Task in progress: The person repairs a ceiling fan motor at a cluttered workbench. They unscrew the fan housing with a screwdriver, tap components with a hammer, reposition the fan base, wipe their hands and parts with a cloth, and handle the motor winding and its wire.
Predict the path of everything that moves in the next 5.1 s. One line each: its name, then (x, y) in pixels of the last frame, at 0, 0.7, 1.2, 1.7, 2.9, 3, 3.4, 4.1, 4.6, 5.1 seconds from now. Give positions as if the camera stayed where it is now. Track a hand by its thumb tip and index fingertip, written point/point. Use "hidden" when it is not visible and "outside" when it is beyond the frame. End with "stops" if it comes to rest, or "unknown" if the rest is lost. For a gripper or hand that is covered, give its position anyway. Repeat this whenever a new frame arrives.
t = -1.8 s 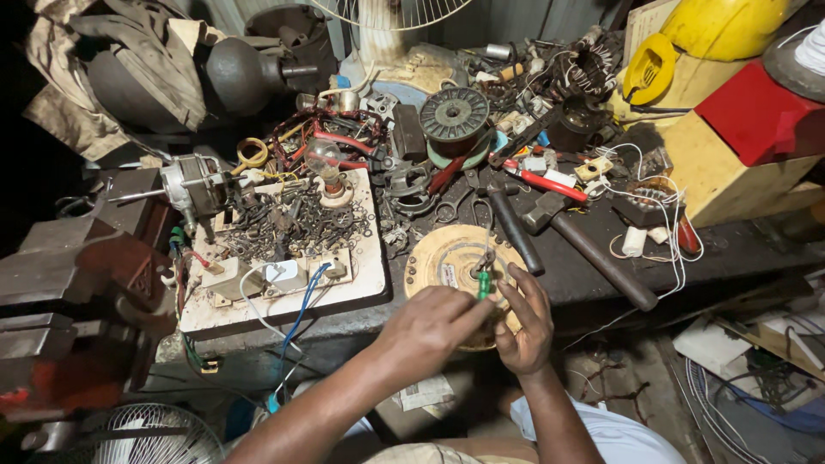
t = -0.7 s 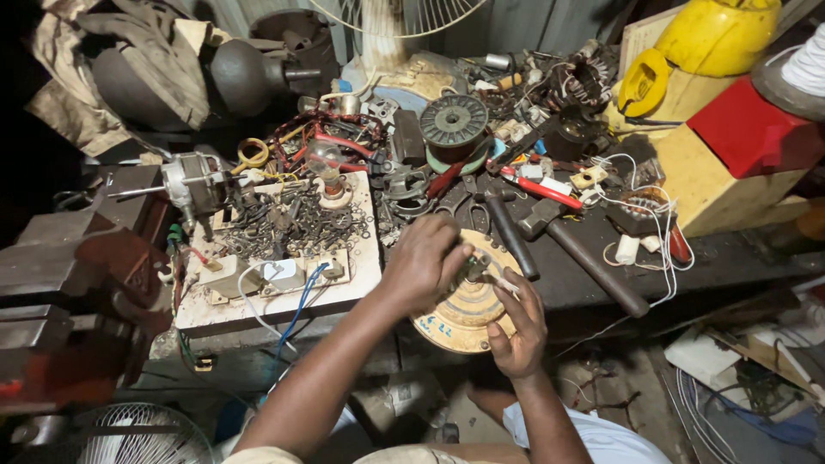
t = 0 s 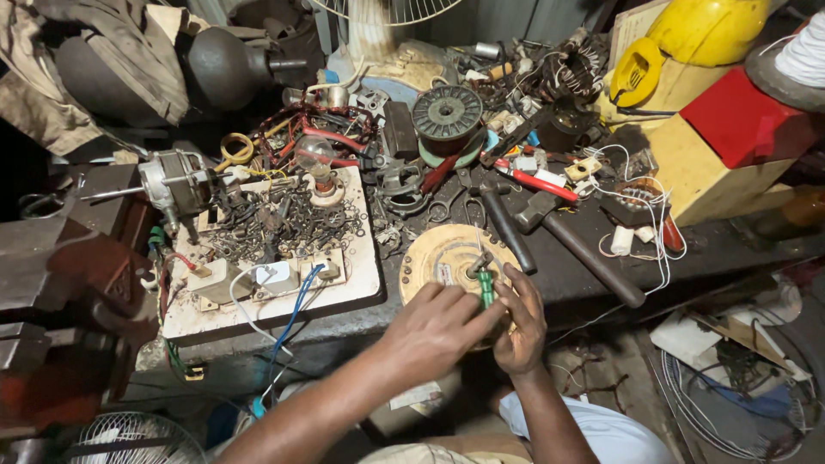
round cream ceiling fan motor housing: (459, 281) (466, 292) (463, 287) (464, 285) (461, 289) (461, 290) (455, 288) (446, 292) stops
green-handled screwdriver: (486, 278) (483, 256) (482, 264) (479, 262) (473, 261) (475, 265) (471, 263) (429, 264) (437, 266) (425, 259)
small hammer with black grip: (507, 228) (507, 228) (507, 228) (507, 228) (507, 228) (507, 228) (499, 221) (571, 363) (576, 375) (496, 365)
left hand: (477, 337)/(499, 303) (503, 232)/(505, 227) (482, 286)/(467, 255) (472, 276)/(465, 255) (473, 276)/(464, 258) (479, 280)/(468, 264) (474, 280)/(460, 269) (446, 274)/(433, 265) (440, 262)/(421, 268) (438, 256)/(420, 260)
right hand: (500, 324)/(500, 282) (494, 321)/(502, 281) (492, 318)/(501, 281) (492, 318)/(498, 279) (504, 284)/(520, 260) (514, 257)/(532, 236) (504, 247)/(518, 234) (541, 385)/(547, 363) (560, 383)/(567, 357) (471, 377)/(467, 372)

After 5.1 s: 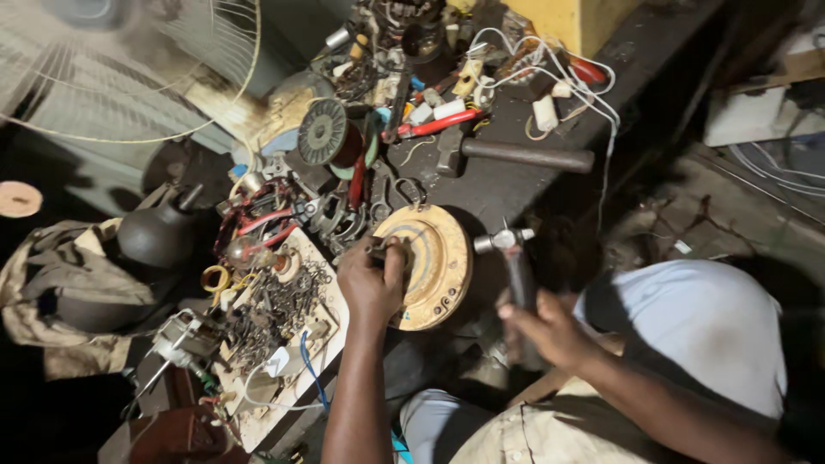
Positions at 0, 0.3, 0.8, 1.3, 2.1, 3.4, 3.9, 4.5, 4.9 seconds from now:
green-handled screwdriver: (388, 250) (387, 249) (387, 254) (389, 255) (390, 259) (409, 237) (403, 249) stops
small hammer with black grip: (521, 287) (526, 291) (521, 299) (520, 296) (519, 235) (545, 243) (554, 288) (549, 288) (522, 296)
left hand: (395, 241)/(387, 253) (405, 249)/(387, 236) (401, 250)/(386, 247) (406, 256)/(375, 234) (384, 263)/(386, 238) (414, 248)/(394, 232) (406, 257)/(387, 243) stops
right hand: (504, 313)/(502, 310) (515, 318)/(510, 311) (503, 318)/(501, 313) (508, 316)/(508, 310) (529, 239)/(521, 216) (564, 229)/(552, 224) (577, 291)/(572, 260) (567, 290)/(562, 260) (530, 308)/(525, 273)

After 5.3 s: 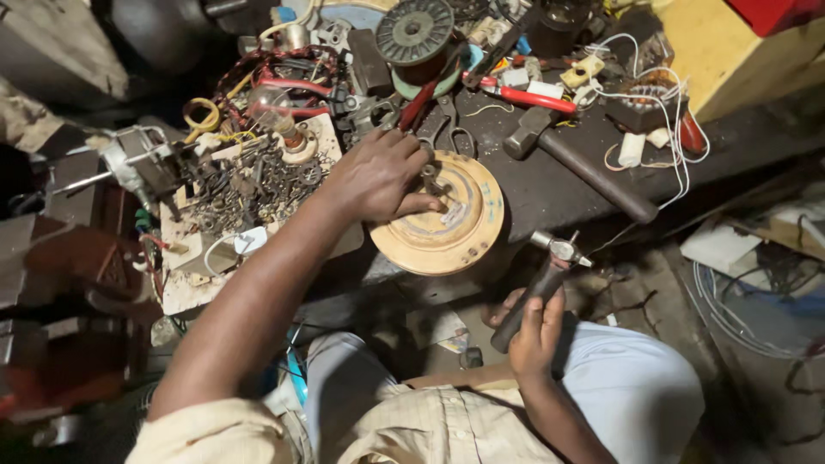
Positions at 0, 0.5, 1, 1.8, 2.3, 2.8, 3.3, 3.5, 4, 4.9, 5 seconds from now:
green-handled screwdriver: (422, 191) (423, 191) (424, 190) (418, 196) (415, 197) (414, 196) (413, 195) (415, 196) (412, 193) (402, 191) (405, 189)
small hammer with black grip: (536, 294) (522, 296) (525, 297) (549, 300) (522, 294) (543, 303) (509, 300) (518, 298) (566, 192) (511, 110) (511, 110)
left hand: (440, 209)/(421, 162) (441, 203)/(417, 176) (440, 208)/(419, 176) (433, 212)/(416, 191) (430, 214)/(415, 189) (426, 211)/(412, 190) (424, 211)/(412, 193) (423, 212)/(411, 191) (422, 208)/(405, 179) (389, 214)/(391, 193) (391, 215)/(394, 193)
right hand: (534, 299)/(546, 267) (517, 300)/(526, 270) (519, 303)/(532, 269) (551, 310)/(565, 280) (513, 300)/(516, 273) (538, 312)/(548, 279) (510, 303)/(519, 278) (513, 301)/(516, 290) (530, 216)/(568, 172) (489, 158)/(481, 150) (486, 160)/(478, 154)

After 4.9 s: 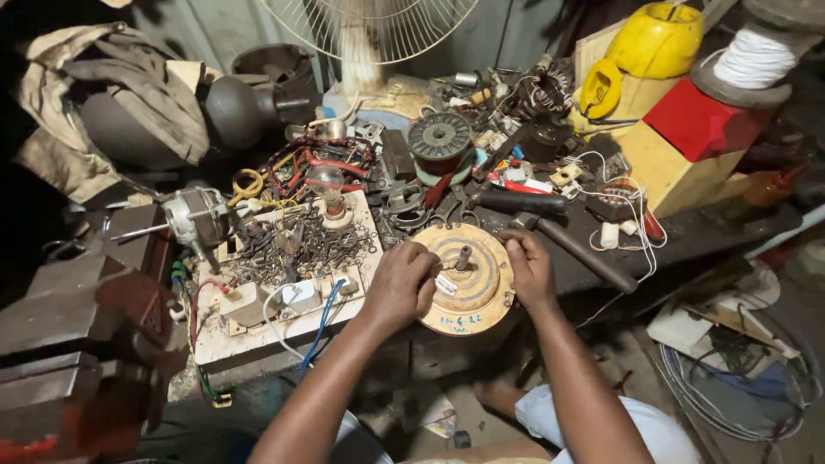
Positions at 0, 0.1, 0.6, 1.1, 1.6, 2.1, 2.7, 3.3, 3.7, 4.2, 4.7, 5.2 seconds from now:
green-handled screwdriver: (445, 260) (448, 258) (450, 261) (447, 289) (447, 267) (448, 248) (462, 264) (455, 258) (450, 255) (461, 272) (458, 264) (455, 256)
left hand: (431, 280)/(435, 261) (435, 280)/(440, 261) (450, 285)/(447, 258) (414, 347)/(441, 323) (531, 302)/(532, 290) (455, 227)/(444, 229) (438, 291)/(452, 258) (519, 262)/(522, 250) (454, 224)/(451, 225) (440, 322)/(454, 285) (503, 249)/(512, 224) (452, 235)/(447, 235)
right hand: (509, 238)/(500, 232) (507, 240)/(498, 235) (507, 245)/(497, 240) (500, 251)/(496, 243) (496, 253)/(495, 244) (506, 248)/(502, 242) stops

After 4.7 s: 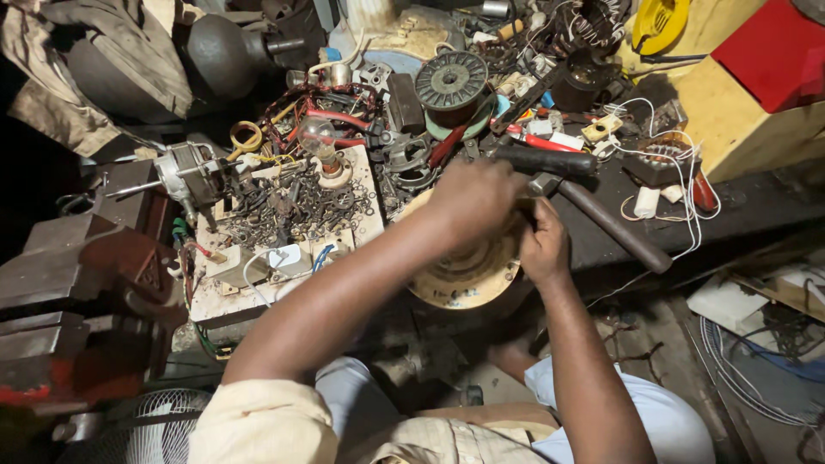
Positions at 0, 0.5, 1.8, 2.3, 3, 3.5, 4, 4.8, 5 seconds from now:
round cream ceiling fan motor housing: (460, 249) (457, 246) (460, 246) (461, 247) (469, 244) (455, 251) (431, 237) (480, 297) (497, 355)
green-handled screwdriver: (450, 231) (449, 221) hidden (444, 208) (441, 220) (431, 225) (422, 222) (434, 217) (460, 259)
left hand: (504, 215)/(517, 186) (446, 197)/(442, 197) (495, 198)/(507, 183) (462, 217)/(467, 199) (456, 235)/(434, 218) (445, 235)/(423, 226) (434, 224)/(426, 212) (476, 221)/(447, 242) (523, 267)/(479, 281)
right hand: (520, 216)/(513, 210) (515, 214)/(508, 207) (522, 210)/(517, 205) (521, 210)/(512, 205) (525, 210)/(518, 206) (514, 215)/(508, 210) (504, 211)/(499, 207) (469, 353)/(574, 331) (503, 344)/(623, 304)

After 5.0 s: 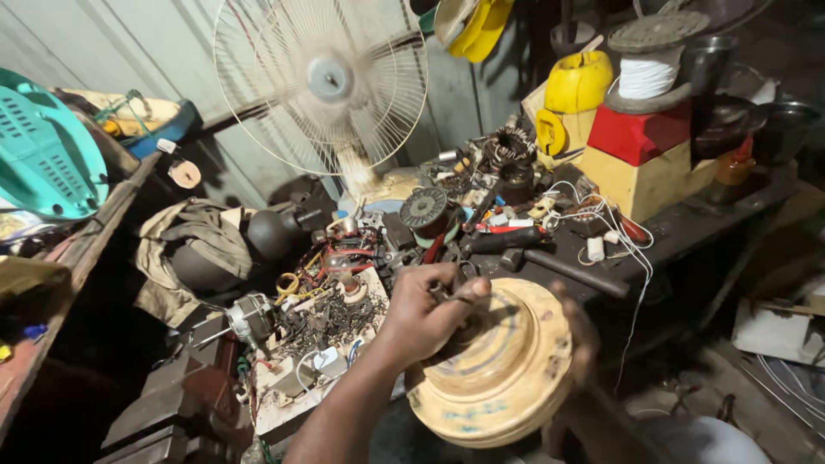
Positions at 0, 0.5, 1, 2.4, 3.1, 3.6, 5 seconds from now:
round cream ceiling fan motor housing: (492, 362) (481, 329) (486, 334) (485, 338) (492, 345) (499, 347) (482, 343)
green-handled screwdriver: (442, 294) (416, 268) hidden hidden hidden hidden (472, 316)
left hand: (481, 286)/(461, 308) (441, 253)/(434, 284) (441, 272)/(443, 292) (433, 283)/(436, 308) (447, 288)/(449, 308) (452, 289)/(451, 310) (482, 314)/(469, 314)
right hand: (503, 363)/(566, 300) (497, 341)/(504, 307) (490, 399)/(552, 358) (537, 378)/(554, 306) (493, 403)/(521, 386) (520, 332)/(524, 294) (539, 369)/(536, 323)

